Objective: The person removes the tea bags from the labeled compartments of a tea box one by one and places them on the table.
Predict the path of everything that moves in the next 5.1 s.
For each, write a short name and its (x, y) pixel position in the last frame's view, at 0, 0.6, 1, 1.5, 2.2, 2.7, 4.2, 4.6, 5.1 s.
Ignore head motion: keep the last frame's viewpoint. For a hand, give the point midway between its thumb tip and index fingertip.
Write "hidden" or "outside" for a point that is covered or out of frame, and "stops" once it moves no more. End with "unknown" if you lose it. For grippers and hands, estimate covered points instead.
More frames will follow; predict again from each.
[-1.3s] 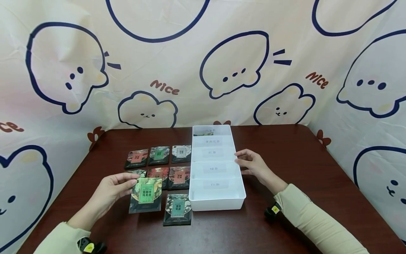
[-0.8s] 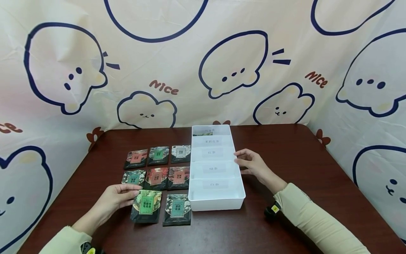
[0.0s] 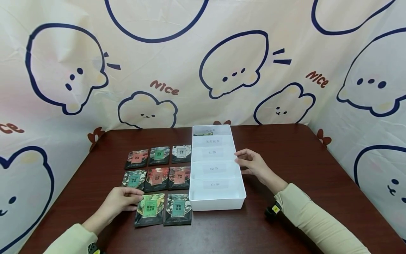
light green tea bag: (204, 133) (204, 133) (204, 133) (204, 133) (204, 133) (204, 133) (205, 133) (204, 131) (200, 120)
left hand: (140, 196) (141, 197) (141, 197) (142, 198) (142, 187) (165, 139) (193, 136) (190, 129) (184, 114)

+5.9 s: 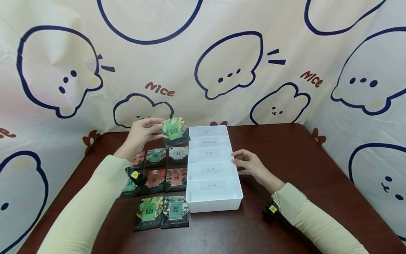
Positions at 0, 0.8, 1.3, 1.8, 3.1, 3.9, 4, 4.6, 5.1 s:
light green tea bag: (175, 131) (124, 171) (116, 197) (115, 212) (120, 217) stops
left hand: (159, 123) (109, 160) (104, 185) (106, 199) (112, 204) (112, 205) unknown

